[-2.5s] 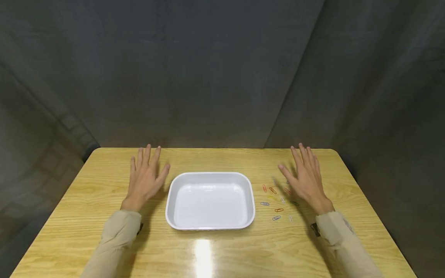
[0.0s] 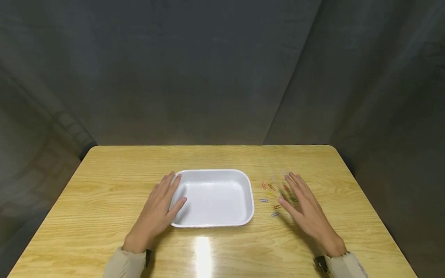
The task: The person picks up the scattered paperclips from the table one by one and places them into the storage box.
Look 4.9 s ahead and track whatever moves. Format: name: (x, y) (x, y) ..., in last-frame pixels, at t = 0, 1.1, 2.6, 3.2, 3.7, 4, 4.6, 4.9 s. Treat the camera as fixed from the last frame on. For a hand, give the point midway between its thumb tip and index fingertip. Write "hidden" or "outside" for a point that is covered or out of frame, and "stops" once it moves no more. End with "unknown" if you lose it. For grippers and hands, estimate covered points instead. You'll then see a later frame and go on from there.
blue paperclip: (275, 214) (275, 214) (275, 214) (275, 213) (275, 212) (272, 209) (261, 199) (256, 197)
right hand: (287, 188) (281, 196) (278, 218) (278, 217) (277, 215) (275, 213) (264, 203) (258, 200)

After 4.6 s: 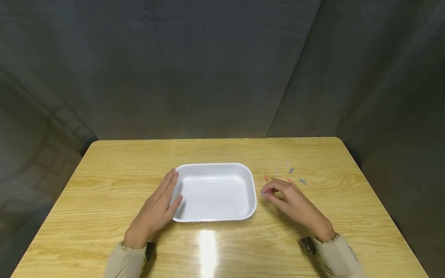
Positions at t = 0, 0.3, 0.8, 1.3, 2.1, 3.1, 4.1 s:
blue paperclip: (264, 194) (258, 191) (252, 188) (241, 186) (226, 190) (220, 193) (221, 195)
right hand: (266, 197) (260, 195) (254, 192) (243, 191) (229, 192) (224, 195) (223, 195)

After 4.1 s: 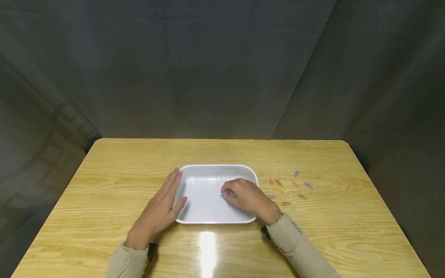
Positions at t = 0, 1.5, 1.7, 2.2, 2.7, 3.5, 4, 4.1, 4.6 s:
right hand: (226, 197) (272, 198) (279, 197) (290, 198) (295, 202) (299, 210) (300, 214) stops

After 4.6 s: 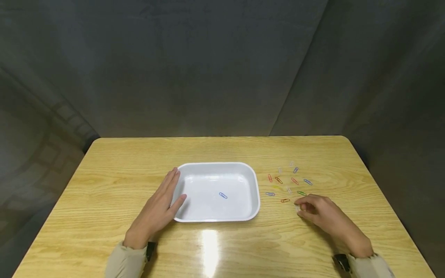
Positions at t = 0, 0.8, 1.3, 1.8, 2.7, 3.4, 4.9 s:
white paperclip: (298, 208) (297, 208) (295, 207) (293, 205) (289, 198) (278, 192) (246, 186)
right hand: (300, 211) (299, 212) (298, 211) (296, 209) (292, 201) (282, 195) (248, 189)

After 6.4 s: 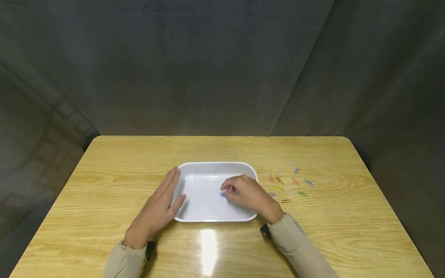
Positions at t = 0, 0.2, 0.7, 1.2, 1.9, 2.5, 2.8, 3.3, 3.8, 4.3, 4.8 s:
right hand: (225, 194) (225, 195) (225, 195) (226, 194) (236, 191) (260, 189) (269, 191) (273, 194) (274, 198) (276, 203) (277, 203)

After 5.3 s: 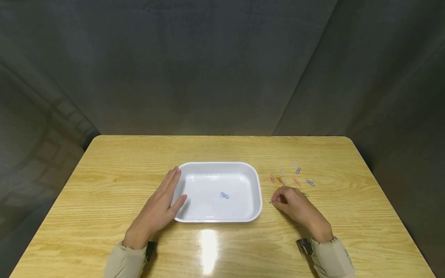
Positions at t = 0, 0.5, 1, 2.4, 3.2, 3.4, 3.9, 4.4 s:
blue paperclip: (273, 202) (273, 199) (274, 196) (245, 184) (226, 185) (222, 186) (216, 190) (216, 195)
right hand: (276, 205) (276, 202) (278, 198) (250, 188) (230, 190) (226, 190) (220, 193) (220, 196)

